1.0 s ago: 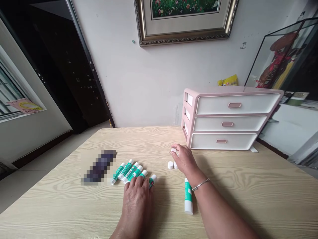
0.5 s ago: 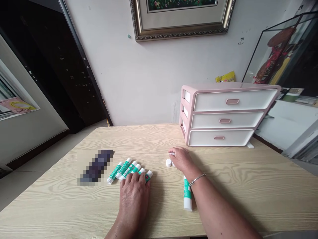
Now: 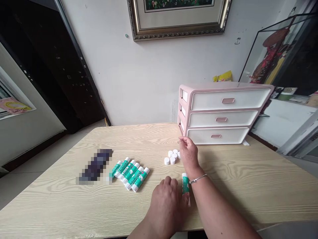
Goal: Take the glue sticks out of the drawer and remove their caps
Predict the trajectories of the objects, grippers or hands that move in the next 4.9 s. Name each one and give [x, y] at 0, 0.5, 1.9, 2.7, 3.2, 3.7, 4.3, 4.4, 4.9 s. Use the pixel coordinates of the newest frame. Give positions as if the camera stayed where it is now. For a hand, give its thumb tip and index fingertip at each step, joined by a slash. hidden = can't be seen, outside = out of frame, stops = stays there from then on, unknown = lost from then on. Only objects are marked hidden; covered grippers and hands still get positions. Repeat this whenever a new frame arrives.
green and white glue stick: [185, 185] [174, 175] [157, 173] [154, 181] [152, 179] [147, 185] [156, 176] [157, 176] [156, 173]
green and white glue stick: [140, 179] [140, 179] [140, 179] [140, 179] [140, 179] [140, 179] [147, 181] [149, 180] [145, 190]
bunch of green and white glue sticks: [126, 171] [126, 171] [126, 171] [126, 171] [126, 171] [126, 171] [134, 173] stops
white glue stick cap: [184, 175] [177, 168] hidden [187, 142] [179, 155] [180, 151] stops
left hand: [184, 194]/[177, 190] [172, 179]/[173, 179] [159, 175]/[159, 173] [153, 184]/[153, 183] [152, 181]/[149, 173] [124, 167]/[118, 161] [138, 172]/[134, 163] [139, 172]/[135, 164] [144, 183]/[141, 163]
right hand: [180, 140]/[178, 139] [179, 141]/[177, 141] [156, 161]/[153, 164] [184, 145]/[183, 141] [180, 147]/[178, 147] [155, 169]/[153, 166] [154, 176]/[153, 168] [150, 181]/[154, 166] [162, 178]/[154, 165]

